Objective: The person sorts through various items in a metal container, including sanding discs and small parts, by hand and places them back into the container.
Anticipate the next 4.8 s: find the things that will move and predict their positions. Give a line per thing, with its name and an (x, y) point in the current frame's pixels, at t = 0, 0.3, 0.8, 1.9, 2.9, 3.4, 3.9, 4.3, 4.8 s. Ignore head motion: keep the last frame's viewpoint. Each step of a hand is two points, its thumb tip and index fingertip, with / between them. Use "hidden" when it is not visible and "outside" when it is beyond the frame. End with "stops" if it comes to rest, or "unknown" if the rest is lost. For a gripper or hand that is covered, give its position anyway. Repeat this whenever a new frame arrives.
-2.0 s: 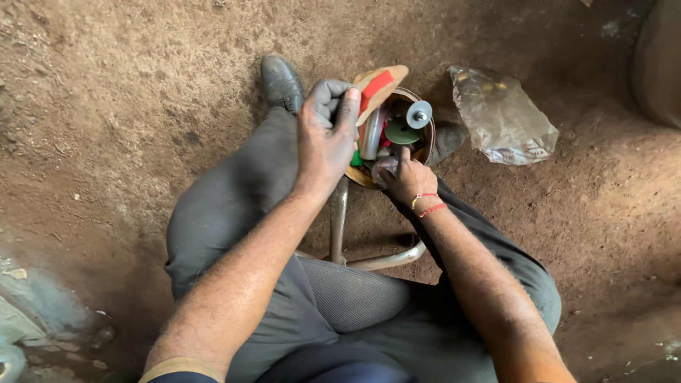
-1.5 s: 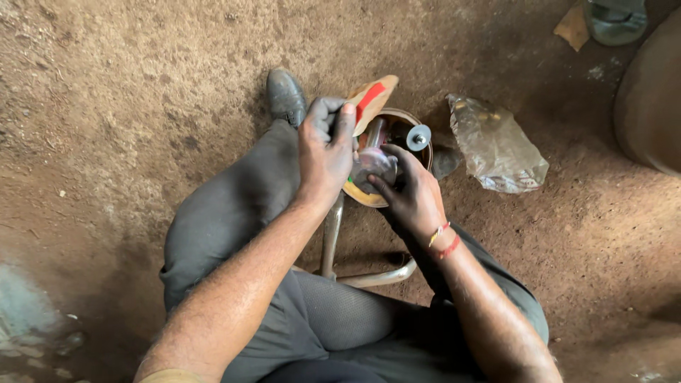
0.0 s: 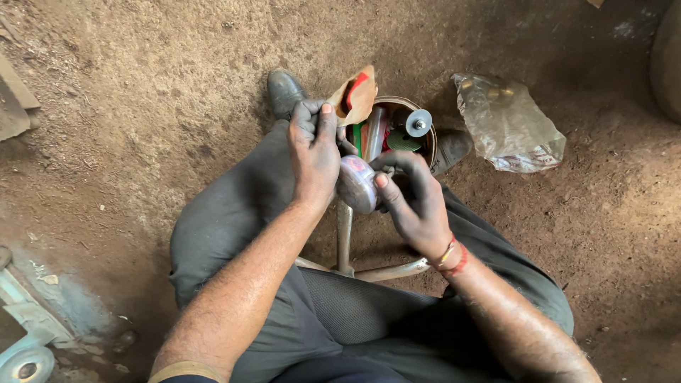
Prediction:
brown translucent pouch with a red item inside: (356, 95) (349, 93) (346, 96) (352, 93) (344, 82) (324, 72) (317, 72) (338, 86) (415, 153)
round clear plastic parts box: (358, 184) (356, 181) (356, 174) (520, 101) (346, 147) (350, 140) (352, 141) (354, 159) (363, 223)
left hand: (330, 106)/(335, 113) (327, 109)/(330, 115) (322, 110)/(326, 114) (325, 104)/(329, 110) (314, 97)/(318, 105) (305, 94)/(310, 101) (303, 92)/(311, 97) (322, 95)/(325, 104) (395, 157)/(391, 162)
right hand: (378, 182)/(378, 161) (355, 217)/(370, 164) (356, 206)/(366, 160) (526, 114)/(545, 103) (402, 164)/(405, 156) (376, 196)/(390, 180) (398, 206)/(395, 197) (443, 163)/(446, 147) (415, 182)/(433, 118)

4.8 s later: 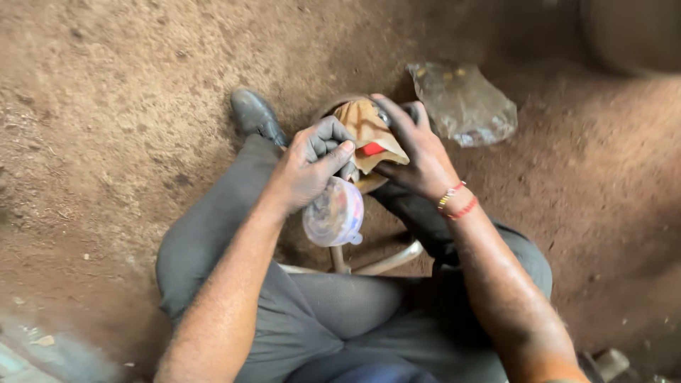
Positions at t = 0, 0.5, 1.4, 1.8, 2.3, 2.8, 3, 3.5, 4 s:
brown translucent pouch with a red item inside: (370, 136) (382, 160) (381, 177) (430, 137) (475, 114) (473, 116) (466, 127) (437, 165) (452, 178)
round clear plastic parts box: (333, 212) (335, 206) (354, 150) (455, 83) (505, 58) (495, 63) (480, 71) (454, 109) (473, 121)
black grinder side handle with flange and bolt: (375, 114) (375, 114) (375, 114) (375, 114) (375, 114) (375, 117) (359, 98) (377, 123) (376, 137)
left hand: (351, 144)/(348, 149) (362, 142)/(361, 145) (323, 116)/(328, 120) (337, 138)/(327, 133) (370, 152)/(348, 106) (379, 131)/(358, 101) (370, 111)/(345, 84) (334, 95)/(348, 83) (357, 100)/(366, 103)
right hand: (378, 165)/(379, 101) (363, 180)/(363, 154) (359, 172)/(365, 153) (450, 99)/(449, 95) (496, 77)/(492, 73) (487, 82)/(483, 78) (475, 96)/(466, 97) (471, 122)/(458, 116) (502, 133)/(465, 111)

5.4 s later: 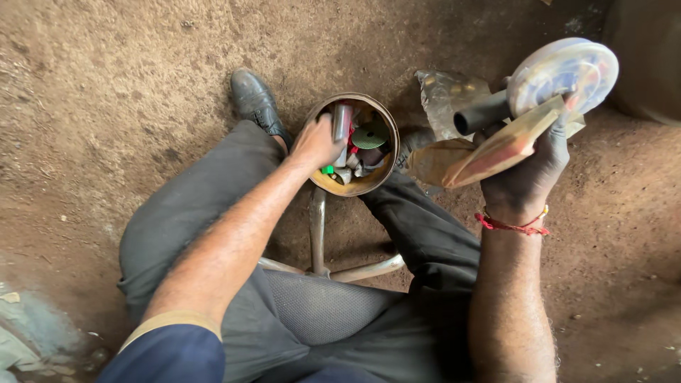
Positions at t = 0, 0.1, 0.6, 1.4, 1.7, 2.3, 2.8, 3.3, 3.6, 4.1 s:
round clear plastic parts box: (562, 79) (562, 77) (560, 75) (545, 78) (538, 79) (534, 82) (544, 81) (540, 81) (538, 80) (542, 85)
black grinder side handle with flange and bolt: (484, 112) (485, 108) (485, 109) (474, 112) (470, 111) (467, 116) (472, 115) (469, 115) (468, 115) (482, 116)
bright green plastic stick: (328, 169) (328, 169) hidden hidden hidden (323, 128) (319, 127) (321, 127) (321, 125) (324, 120)
left hand: (347, 143)/(325, 117) (350, 145)/(320, 114) (345, 134)/(322, 117) (341, 138)/(350, 117) (337, 142)/(339, 136) (341, 173)/(330, 155) (340, 156)/(340, 147) (354, 151)/(339, 145) stops
right hand: (570, 111)/(532, 84) (573, 109)/(533, 83) (572, 107)/(534, 84) (562, 106)/(531, 81) (555, 102)/(528, 80) (551, 105)/(525, 88) (560, 110)/(531, 85) (555, 107)/(530, 85) stops

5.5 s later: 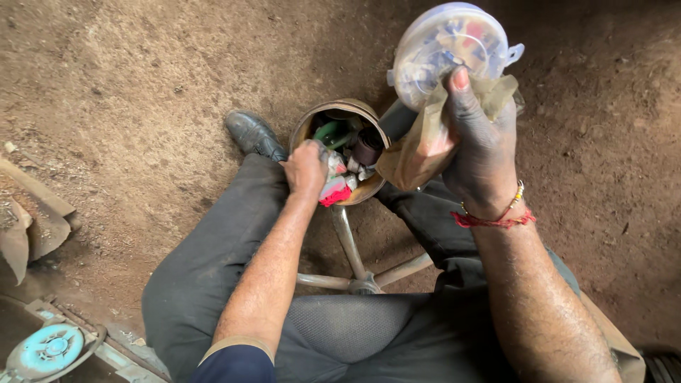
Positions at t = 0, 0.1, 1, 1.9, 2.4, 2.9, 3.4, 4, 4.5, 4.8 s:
brown translucent pouch with a red item inside: (431, 140) (430, 142) (428, 140) (422, 159) (393, 168) (390, 174) (403, 166) (411, 162) (408, 162) (399, 170)
round clear plastic parts box: (450, 55) (452, 57) (451, 56) (435, 84) (400, 102) (389, 111) (413, 90) (422, 83) (420, 82) (401, 98)
black grinder side handle with flange and bolt: (398, 119) (398, 121) (397, 119) (387, 142) (367, 155) (370, 150) (373, 145) (379, 140) (378, 141) (368, 153)
green cutting disc with purple star label: hidden hidden hidden (336, 133) (337, 125) (351, 138) (300, 111) (301, 113) (355, 115) (312, 75)
left hand: (325, 151)/(322, 149) (327, 155)/(326, 150) (324, 139)/(321, 134) (257, 152)/(277, 139) (257, 154)/(280, 135) (274, 155)/(318, 140) (252, 140)/(281, 121) (266, 135)/(286, 122) (292, 147)/(306, 146) (332, 159)/(338, 156)
right hand: (464, 77)/(445, 73) (464, 77)/(443, 69) (462, 76)/(447, 70) (444, 100)/(432, 85) (409, 116)/(402, 98) (401, 124)/(392, 103) (423, 105)/(413, 92) (434, 102)/(426, 82) (429, 103)/(421, 87) (418, 113)/(410, 97)

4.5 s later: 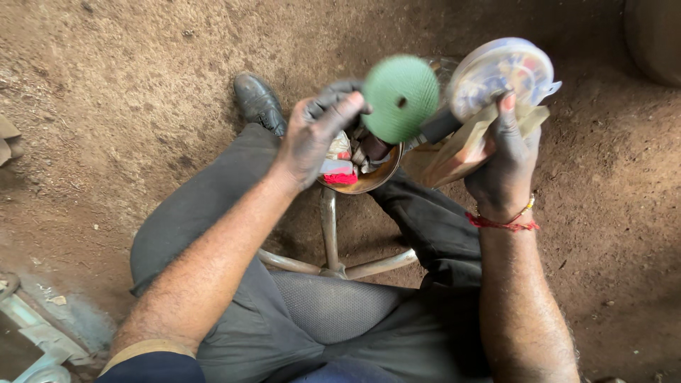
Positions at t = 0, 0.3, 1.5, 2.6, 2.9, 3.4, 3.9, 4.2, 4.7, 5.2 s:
brown translucent pouch with a red item inside: (463, 152) (449, 159) (482, 137) (482, 138) (482, 135) (482, 136) (489, 132) (483, 134) (481, 136) (484, 144)
round clear plastic parts box: (501, 78) (474, 90) (534, 65) (535, 65) (535, 62) (533, 61) (537, 58) (534, 59) (531, 61) (519, 70)
black grinder side handle with flange and bolt: (438, 126) (422, 135) (464, 109) (465, 110) (465, 106) (464, 106) (468, 104) (465, 105) (462, 107) (457, 119)
green cutting disc with purple star label: (400, 100) (363, 52) stops
thick light green grinding disc: hidden hidden hidden hidden hidden hidden hidden hidden (362, 122) (349, 129)
small dark green mesh disc: (346, 122) (346, 122) (346, 122) (346, 122) (346, 122) (346, 122) (346, 122) (346, 122) (356, 130) (371, 143)
small crumpled clear plastic packet: (339, 147) (339, 147) (339, 147) (339, 117) (341, 114) (343, 117) (352, 145) (346, 139) stops
left hand: (357, 109)/(366, 113) (380, 134)/(384, 133) (355, 105)/(359, 107) (351, 163)/(342, 145) (350, 162)/(338, 146) (337, 160)/(334, 124) (351, 162)/(341, 160) (331, 128)/(328, 122) (342, 130)/(344, 118) (353, 139)/(352, 124)
right hand: (509, 98)/(495, 84) (492, 107)/(479, 91) (548, 85)/(531, 66) (546, 83)/(529, 69) (546, 81)/(530, 67) (544, 80)/(529, 64) (551, 75)/(531, 62) (547, 76)/(530, 64) (541, 81)/(523, 67) (529, 89)/(506, 79)

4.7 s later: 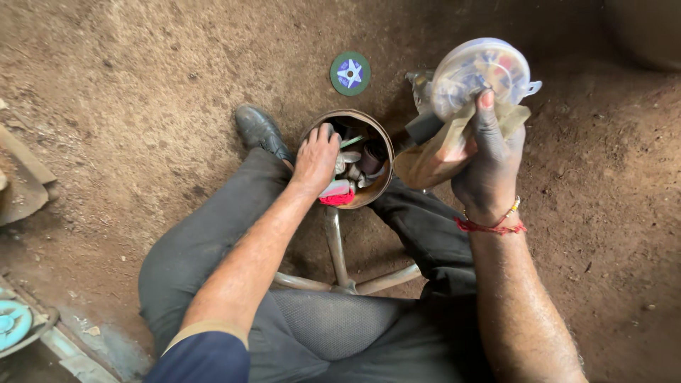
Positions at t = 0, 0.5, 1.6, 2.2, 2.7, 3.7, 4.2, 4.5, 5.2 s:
round clear plastic parts box: (481, 80) (468, 90) (482, 86) (481, 89) (472, 96) stops
thick light green grinding disc: (351, 141) (334, 150) (301, 112) (308, 90) (317, 122) (332, 131) (329, 116) (307, 113) (317, 123)
small dark green mesh disc: (348, 150) (359, 163) (331, 177) stops
left hand: (332, 150)/(334, 139) (338, 159)/(337, 145) (262, 102)/(297, 92) (291, 119)/(298, 85) (277, 102)/(310, 102) (337, 172)/(346, 142) (331, 143)/(325, 121) (308, 126)/(304, 109) (318, 128)/(313, 112)
right hand: (490, 98)/(477, 85) (477, 108)/(459, 98) (491, 104)/(481, 88) (490, 106)/(480, 90) (480, 110)/(470, 97) stops

